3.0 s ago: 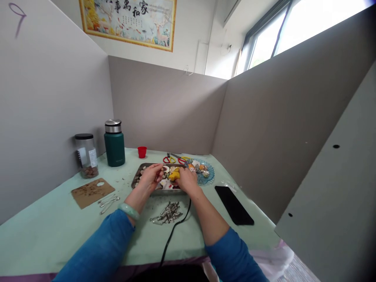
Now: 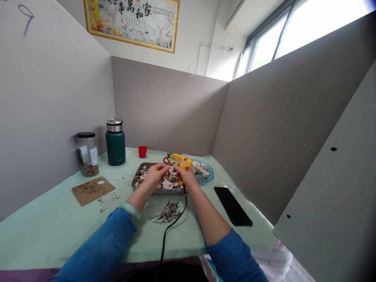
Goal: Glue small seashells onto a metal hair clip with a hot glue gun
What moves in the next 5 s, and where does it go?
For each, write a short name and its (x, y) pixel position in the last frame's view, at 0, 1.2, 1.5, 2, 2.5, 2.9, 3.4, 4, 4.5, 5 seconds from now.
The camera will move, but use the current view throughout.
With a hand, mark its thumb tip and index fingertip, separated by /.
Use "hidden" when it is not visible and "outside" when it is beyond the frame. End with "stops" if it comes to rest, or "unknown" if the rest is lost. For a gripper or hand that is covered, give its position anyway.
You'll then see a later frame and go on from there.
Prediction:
yellow hot glue gun: (183, 161) (178, 166) stops
metal hair clip: (170, 166) (160, 162) stops
left hand: (172, 166)/(169, 169) (160, 160)/(159, 162) stops
right hand: (175, 165)/(175, 169) (171, 173)/(174, 179) (171, 173)/(174, 178) (171, 173)/(173, 176) (172, 173)/(171, 173) stops

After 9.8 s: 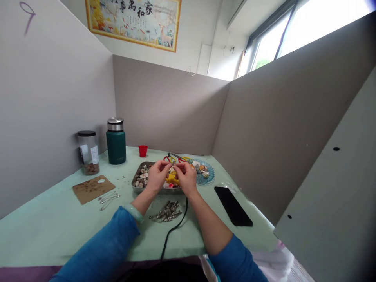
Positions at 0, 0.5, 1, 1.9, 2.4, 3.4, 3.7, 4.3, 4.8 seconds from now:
metal hair clip: (173, 164) (173, 164) (174, 164) (173, 165) (173, 165) (172, 164) (171, 164) (167, 164) (165, 163)
left hand: (172, 164)/(170, 166) (173, 166)/(172, 167) (172, 166)/(171, 167) (172, 167)/(173, 166) (172, 168)/(174, 167) (170, 163)/(169, 164) (170, 162)/(168, 164) (169, 163)/(167, 164) (165, 161)/(163, 162)
right hand: (176, 166)/(176, 167) (176, 167)/(177, 167) (176, 167)/(177, 165) (175, 167)/(177, 164) (175, 168)/(177, 164) (173, 169)/(175, 164) (173, 169)/(173, 169) (162, 180)/(160, 175) (168, 173)/(169, 170)

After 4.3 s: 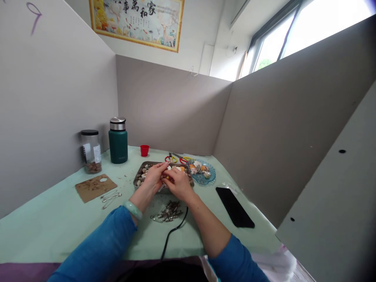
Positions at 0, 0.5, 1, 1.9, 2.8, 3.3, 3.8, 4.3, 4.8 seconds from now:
metal hair clip: (169, 164) (167, 163) (172, 164) (173, 164) (171, 164) (171, 165) (173, 165) (174, 164) (177, 165)
right hand: (164, 180)/(162, 175) (170, 173)/(170, 170) (182, 164)/(183, 165) (179, 165)/(183, 164) (174, 170)/(172, 168) (174, 171)/(173, 168) (175, 171)/(173, 166) (177, 170)/(175, 164) (184, 162)/(183, 162)

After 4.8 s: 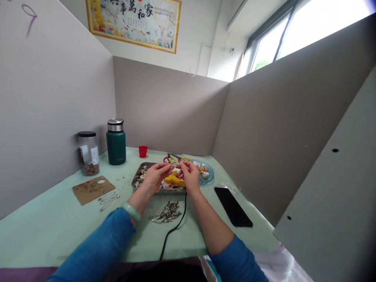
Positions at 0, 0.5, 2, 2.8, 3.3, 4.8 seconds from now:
right hand: (182, 162)/(181, 163) (181, 163)/(181, 164) (176, 167)/(176, 166) (174, 170)/(174, 168) (175, 171)/(173, 168) (170, 172)/(169, 170)

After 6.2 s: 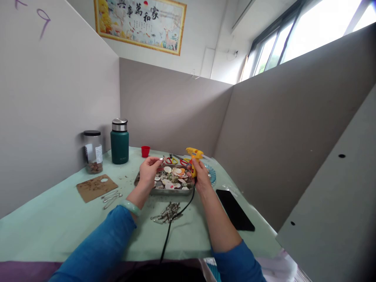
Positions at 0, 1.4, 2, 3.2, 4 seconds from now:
yellow hot glue gun: (195, 157) (184, 166) stops
right hand: (192, 159)/(191, 160) (180, 169)/(176, 179) (177, 170)/(177, 180) stops

